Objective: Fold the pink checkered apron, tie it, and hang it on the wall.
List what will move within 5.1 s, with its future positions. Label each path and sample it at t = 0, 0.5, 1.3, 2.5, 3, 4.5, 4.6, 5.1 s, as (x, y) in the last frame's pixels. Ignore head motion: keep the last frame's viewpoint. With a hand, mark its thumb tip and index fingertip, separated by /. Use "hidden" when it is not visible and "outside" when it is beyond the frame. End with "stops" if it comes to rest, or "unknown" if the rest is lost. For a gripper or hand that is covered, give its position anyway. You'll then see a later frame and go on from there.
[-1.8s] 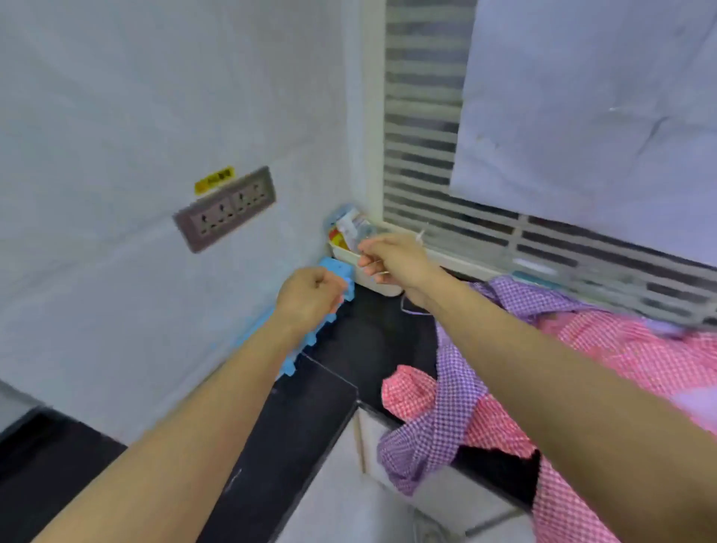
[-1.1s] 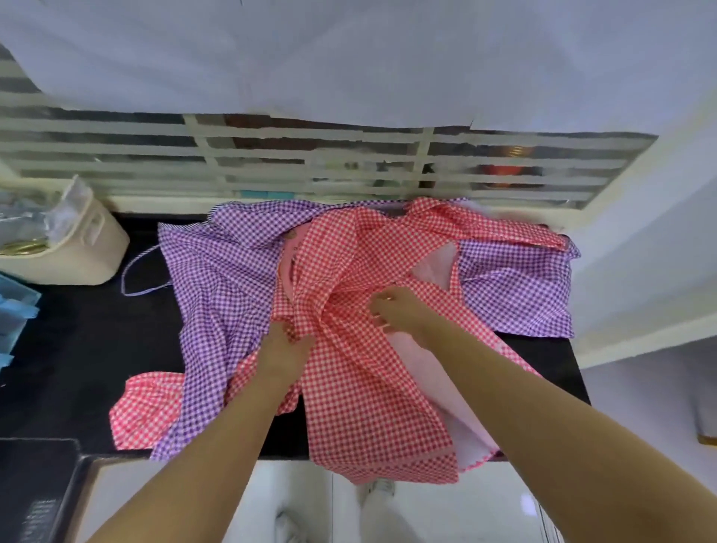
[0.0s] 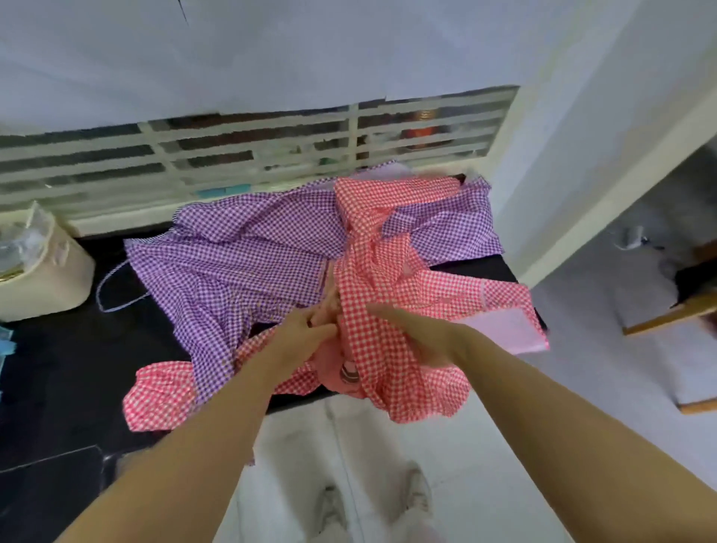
pink checkered apron: (379, 313) (491, 504) outside outside outside outside outside outside
left hand: (333, 333)/(335, 335) (419, 400)/(416, 399) (474, 513)/(445, 456) (699, 492)/(633, 433) (613, 542)/(594, 493) outside/(614, 525) outside/(583, 514) (653, 531)/(638, 485)
right hand: (363, 316)/(363, 330) (496, 494)/(458, 449) (578, 526)/(547, 505) (629, 476)/(600, 463) (699, 438)/(644, 435) (629, 522)/outside (688, 527)/(686, 537) outside

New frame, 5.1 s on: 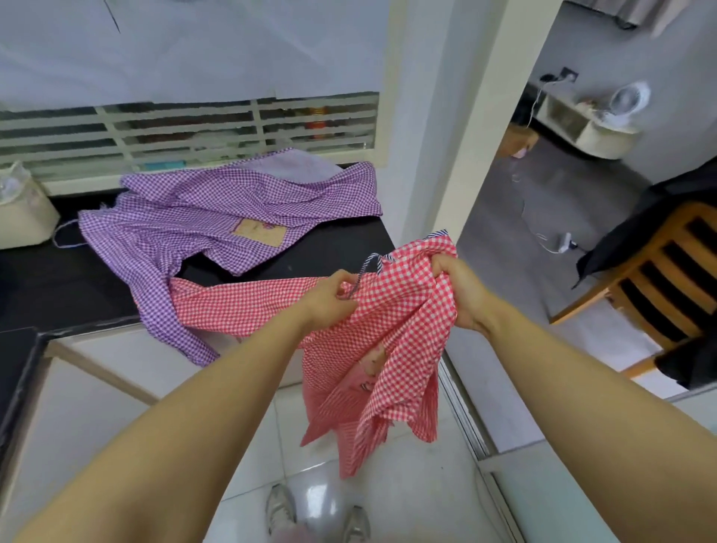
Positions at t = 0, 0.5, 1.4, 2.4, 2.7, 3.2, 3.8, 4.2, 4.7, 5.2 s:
pink checkered apron: (379, 341) (440, 348) (308, 347) (275, 337) (277, 349) (290, 394) (276, 385) (287, 383) (281, 387) (248, 402)
left hand: (359, 305)/(362, 287) (418, 336)/(421, 325) (220, 312)/(229, 311) (207, 273)/(188, 295) (180, 284)/(185, 290) (201, 338)/(190, 333) (234, 283)/(252, 275) (297, 295)/(279, 306) (271, 284)/(278, 294) (236, 287)/(242, 303)
right hand: (420, 276)/(406, 275) (454, 283)/(453, 283) (343, 274)/(344, 285) (335, 226)/(348, 248) (332, 253)/(328, 262) (327, 298)/(326, 299) (309, 280)/(301, 289) (291, 273)/(296, 268) (292, 315)/(284, 311) (282, 301)/(277, 289)

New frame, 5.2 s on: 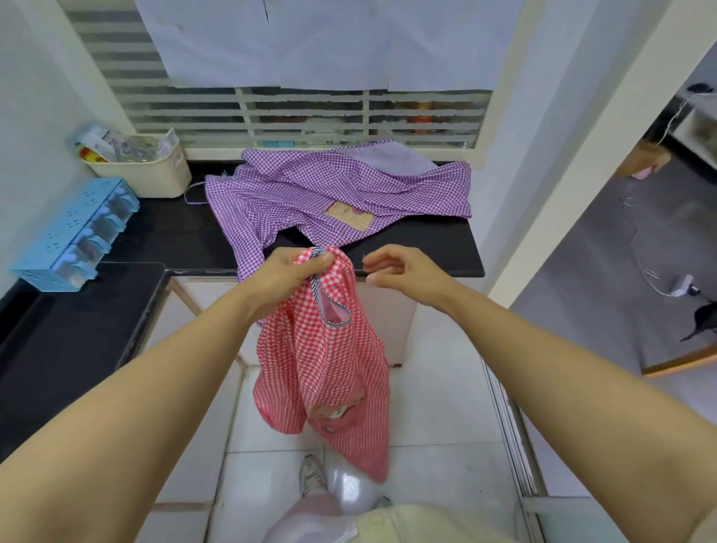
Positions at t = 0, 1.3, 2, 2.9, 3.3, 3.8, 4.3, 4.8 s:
pink checkered apron: (327, 360) (356, 354) (364, 380) (362, 372) (358, 344) (340, 329) (335, 357) (333, 332)
left hand: (334, 257)/(337, 273) (285, 280)/(292, 279) (277, 303)/(286, 308) (299, 274)/(311, 272) (280, 253)/(271, 266) (302, 238)/(290, 253) (327, 226)/(342, 250) (304, 235)/(306, 263)
right hand: (369, 279)/(366, 267) (414, 285)/(408, 288) (406, 329)/(411, 337) (366, 277)/(366, 268) (399, 254)/(404, 254) (365, 258)/(367, 257) (327, 254)/(341, 239) (375, 253)/(374, 247)

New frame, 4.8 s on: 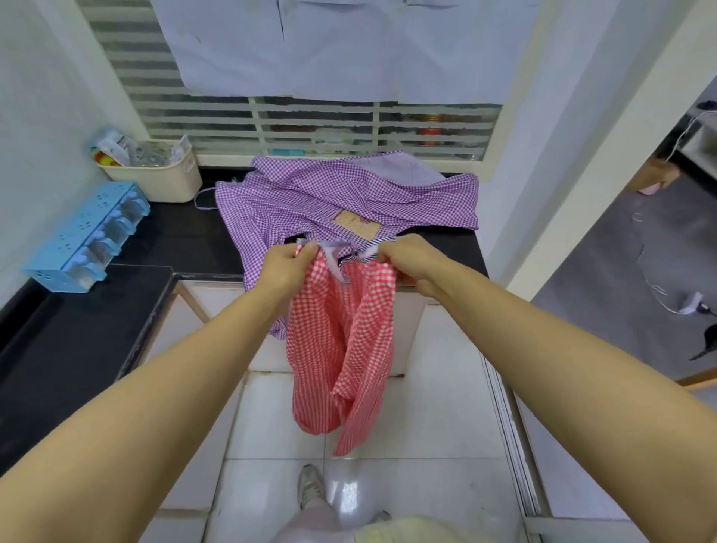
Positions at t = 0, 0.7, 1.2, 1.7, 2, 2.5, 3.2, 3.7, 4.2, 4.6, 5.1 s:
pink checkered apron: (339, 341) (351, 360) (331, 359) (336, 371) (355, 368) (366, 347) (369, 351) (368, 361) (365, 358) (359, 363) (356, 367)
left hand: (313, 244)/(315, 272) (291, 281)/(305, 296) (322, 255)/(325, 262) (303, 257)/(316, 252) (316, 279)/(314, 263) (329, 299)/(300, 309) (226, 249)/(239, 270) (339, 291)/(331, 281) (345, 316)/(344, 303) (336, 326)/(333, 324) (322, 297)/(321, 309)
right hand: (383, 263)/(383, 258) (395, 275)/(389, 289) (338, 257)/(338, 248) (355, 260)/(356, 264) (357, 259)/(355, 265) (363, 262)/(357, 265) (401, 264)/(390, 269) (375, 266)/(367, 271) (369, 267)/(363, 274) (373, 276)/(367, 282) (379, 277)/(374, 281)

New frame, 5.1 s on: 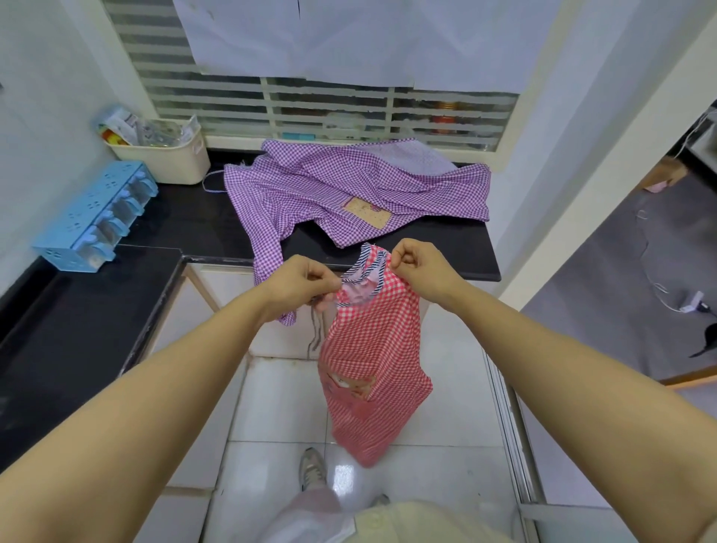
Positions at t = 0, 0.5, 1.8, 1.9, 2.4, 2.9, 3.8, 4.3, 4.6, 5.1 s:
pink checkered apron: (373, 353) (370, 352) (358, 347) (354, 347) (362, 369) (347, 380) (337, 348) (330, 352) (315, 362) (311, 330)
left hand: (340, 283)/(339, 295) (366, 262)/(349, 273) (353, 260)/(355, 268) (346, 270)/(346, 278) (314, 269)/(305, 290) (304, 267)/(306, 287) (280, 243)/(284, 256) (275, 224)/(279, 236) (287, 235)/(285, 240) (302, 224)/(303, 223)
right hand: (397, 265)/(392, 269) (369, 264)/(368, 263) (368, 300)/(365, 285) (390, 332)/(387, 322) (378, 346)/(370, 351) (366, 340)/(359, 347) (361, 294)/(360, 288) (350, 334)/(355, 344) (358, 347)/(359, 352) (378, 317)/(361, 321)

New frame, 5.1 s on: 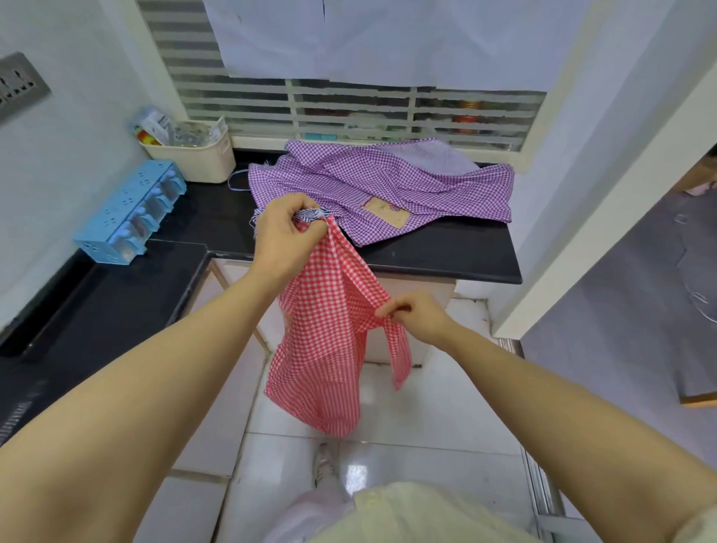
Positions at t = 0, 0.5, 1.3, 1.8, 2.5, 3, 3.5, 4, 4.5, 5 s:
pink checkered apron: (327, 325) (336, 306) (373, 313) (396, 269) (377, 166) (326, 181) (328, 193) (334, 202) (333, 194) (332, 193)
left hand: (321, 221)/(322, 220) (316, 204)/(321, 205) (300, 238)/(286, 249) (327, 187)/(325, 192) (291, 110)/(279, 133) (244, 143)/(237, 130) (340, 190)/(336, 175) (353, 198)/(344, 186) (375, 218)/(389, 217) (358, 209)/(366, 206)
right hand: (394, 315)/(377, 319) (370, 302)/(382, 309) (411, 305)/(432, 302) (494, 223)/(496, 237) (415, 92)/(412, 92) (324, 135)/(326, 134) (359, 153)/(357, 152) (390, 236)/(414, 234) (393, 242)/(399, 245) (387, 255)/(395, 261)

